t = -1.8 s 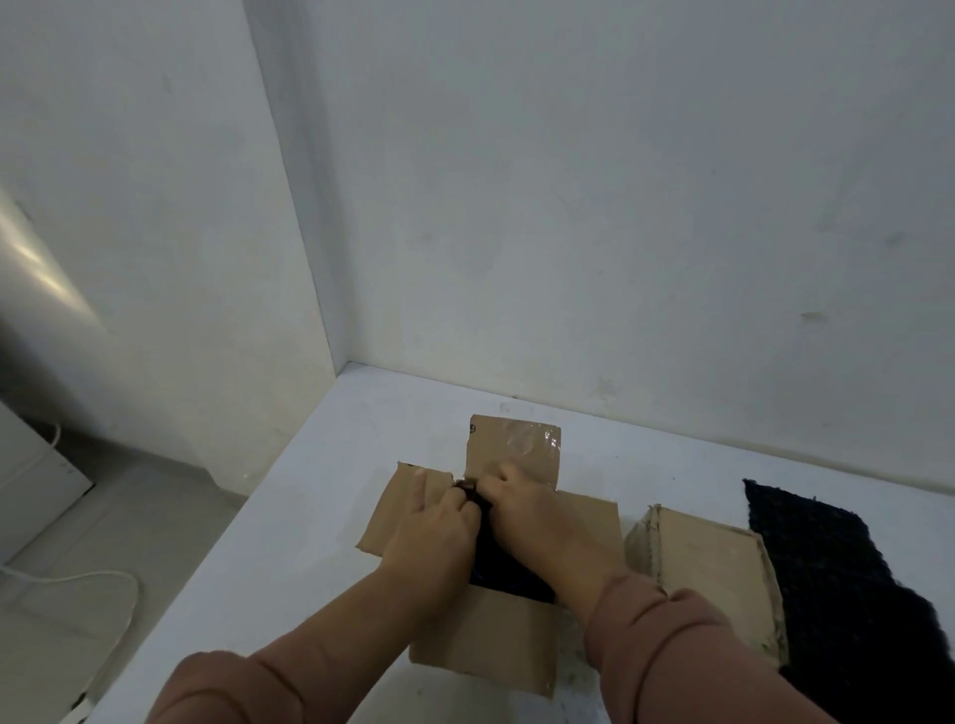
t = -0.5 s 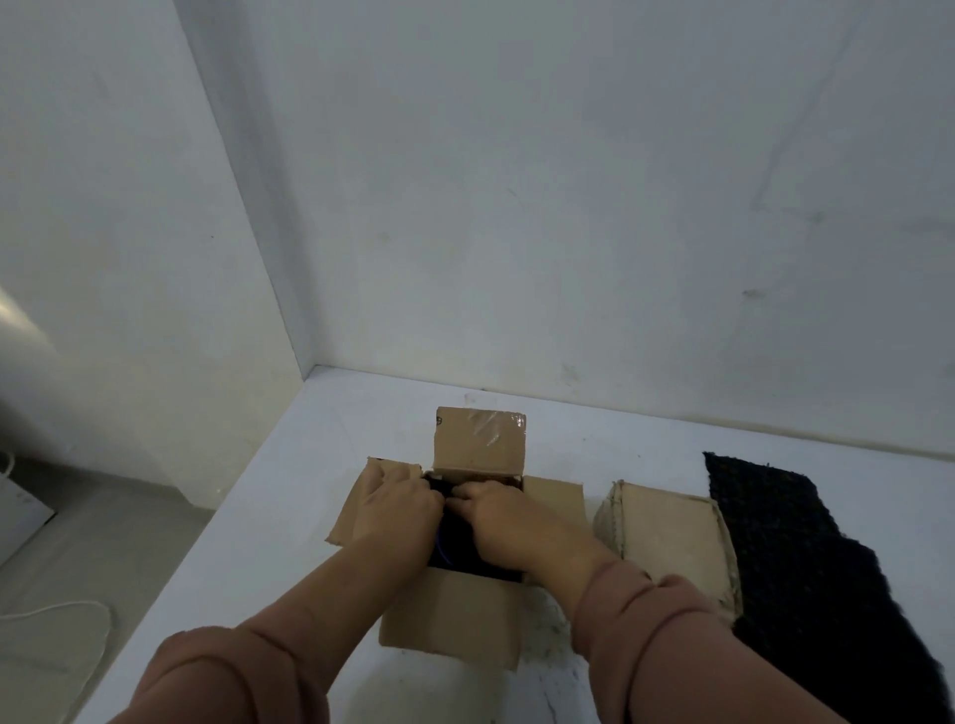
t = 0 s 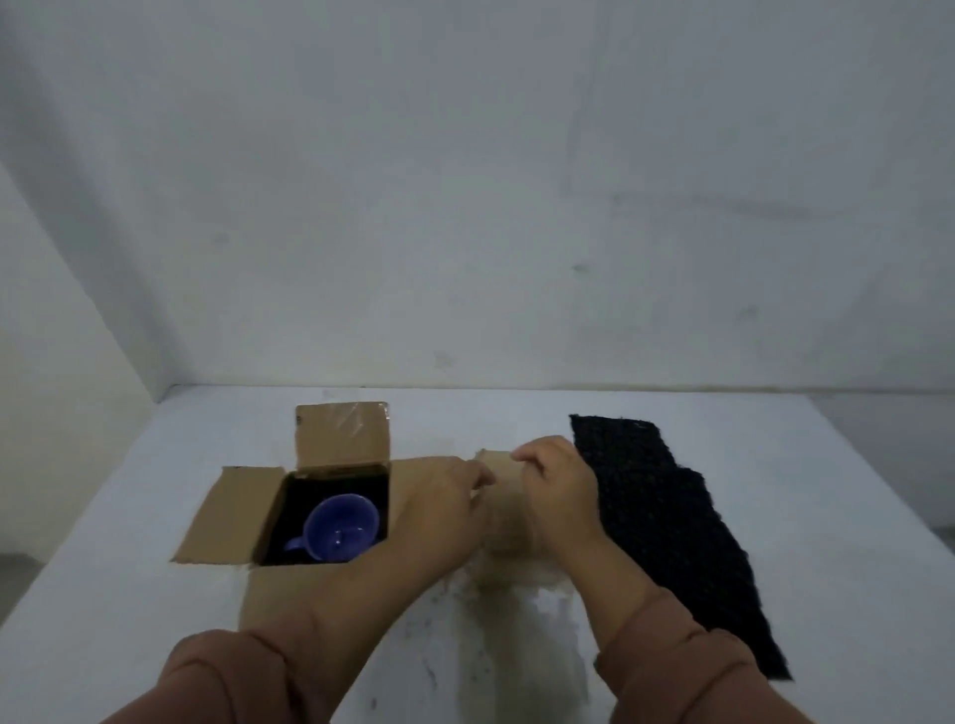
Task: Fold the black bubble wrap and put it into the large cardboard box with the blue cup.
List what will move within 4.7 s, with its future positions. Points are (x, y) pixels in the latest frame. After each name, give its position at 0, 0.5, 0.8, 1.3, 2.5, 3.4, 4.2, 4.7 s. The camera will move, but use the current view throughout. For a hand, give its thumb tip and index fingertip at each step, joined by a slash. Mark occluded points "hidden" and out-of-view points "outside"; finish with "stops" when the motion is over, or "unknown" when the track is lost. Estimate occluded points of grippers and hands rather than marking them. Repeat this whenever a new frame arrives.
black bubble wrap sheet: (686, 560) (662, 550) (666, 547) (670, 518) (338, 429) (354, 458) (340, 496) (346, 501)
left hand: (486, 485)/(497, 466) (626, 570)/(623, 563) (629, 562)/(633, 562) (665, 500)/(655, 507) (308, 411)/(324, 407) (320, 448)/(323, 428) (314, 480)/(329, 468) (318, 479)/(324, 479)
right hand: (531, 464)/(512, 462) (664, 594)/(643, 556) (661, 592)/(638, 556) (691, 529)/(692, 510) (355, 417)/(374, 398) (381, 444)/(370, 425) (374, 540)/(371, 521) (388, 542)/(373, 513)

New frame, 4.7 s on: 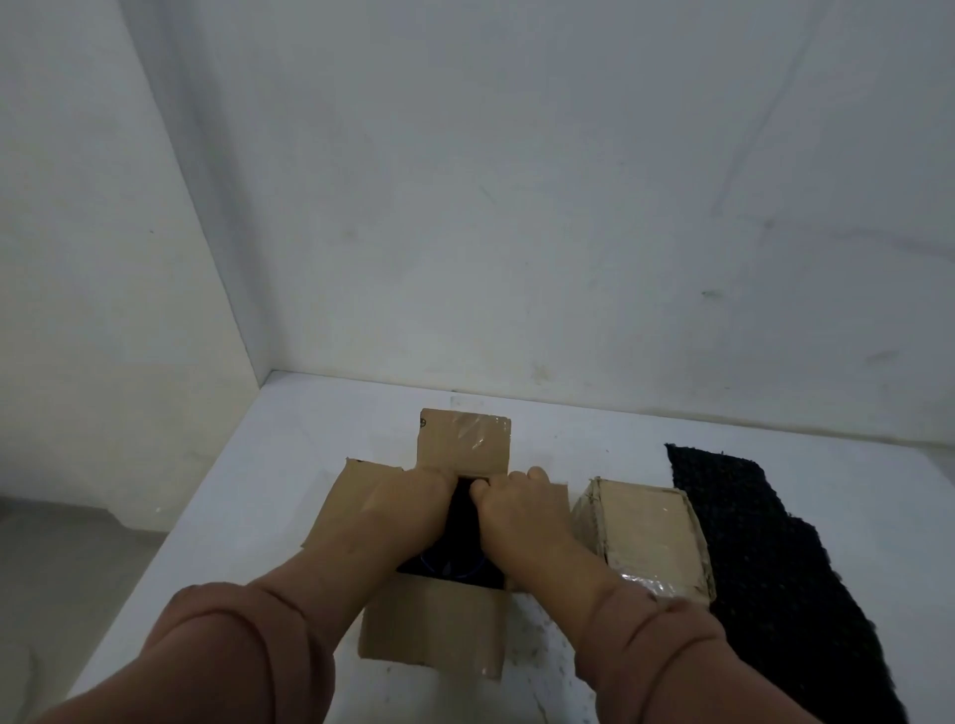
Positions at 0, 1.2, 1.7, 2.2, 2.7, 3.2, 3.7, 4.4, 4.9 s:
black bubble wrap sheet: (461, 515) (477, 499) (447, 496) (447, 496) (447, 496) (447, 496) hidden hidden hidden
black bubble wrap sheet: (794, 609) (794, 609) (794, 609) (760, 603) (774, 576) (663, 506) (519, 447) (458, 445) (455, 492)
left hand: (435, 489)/(437, 488) (437, 505)/(444, 481) (725, 563)/(736, 555) (758, 617)/(744, 608) (838, 570)/(813, 569) (633, 434)/(631, 407) (454, 432)/(454, 413) (432, 417)/(447, 410) (400, 461)/(415, 444)
right hand: (506, 566)/(495, 534) (517, 490)/(491, 473) (759, 562)/(738, 550) (784, 661)/(748, 610) (848, 602)/(850, 588) (806, 509)/(796, 438) (621, 430)/(618, 397) (496, 447)/(487, 430) (502, 449)/(489, 455)

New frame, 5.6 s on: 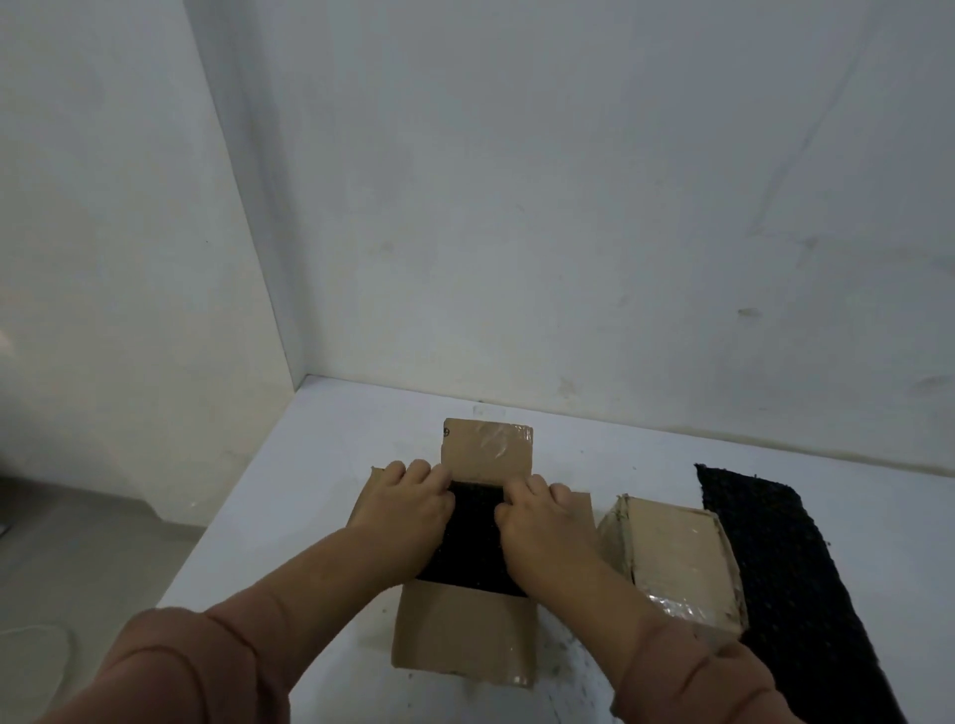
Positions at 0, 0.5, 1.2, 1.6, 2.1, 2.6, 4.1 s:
black bubble wrap sheet: (472, 537) (473, 542) (474, 544) (505, 545) (476, 549) stops
long black bubble wrap sheet: (794, 590) (794, 590) (794, 590) (794, 590) (794, 590) (865, 670) (513, 453)
left hand: (434, 523)/(438, 497) (431, 540)/(440, 516) (434, 536)/(456, 495) (474, 530)/(485, 507) (821, 665)/(827, 639) (828, 637)/(795, 619) (476, 425)/(484, 404)
right hand: (515, 559)/(510, 541) (514, 562)/(495, 516) (510, 551)/(487, 493) (547, 532)/(525, 490) (824, 645)/(803, 613) (826, 670)/(797, 636) (562, 450)/(548, 425)

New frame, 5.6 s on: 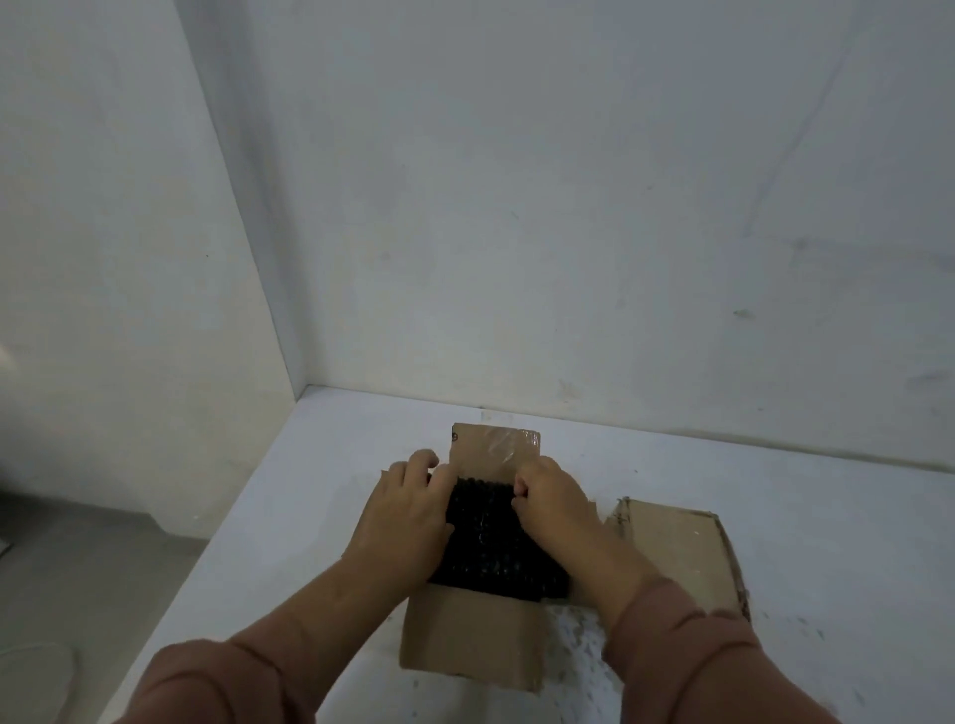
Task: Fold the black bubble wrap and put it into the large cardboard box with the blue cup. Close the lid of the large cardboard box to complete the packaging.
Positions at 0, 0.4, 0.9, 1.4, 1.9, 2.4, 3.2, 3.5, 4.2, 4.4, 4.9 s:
large cardboard box with flaps: (477, 605) (477, 605) (477, 605) (477, 605) (477, 605) (477, 605) (481, 569) (484, 559) stops
left hand: (438, 550)/(445, 497) (429, 546)/(441, 505) (431, 537)/(441, 519) (446, 540)/(457, 510) (453, 548)/(484, 489) (453, 554)/(483, 495) (391, 578)/(448, 529) (434, 584)/(453, 527) (442, 541)/(434, 503) (438, 542)/(426, 487) (433, 549)/(465, 527)
right hand: (522, 492)/(517, 498) (522, 547)/(515, 519) (523, 566)/(518, 523) (523, 571)/(509, 514) (503, 560)/(489, 492) (515, 568)/(490, 500) (549, 567)/(523, 544) (516, 602)/(525, 555) (515, 449)/(544, 405) (511, 495)/(490, 474) (500, 580)/(473, 537)

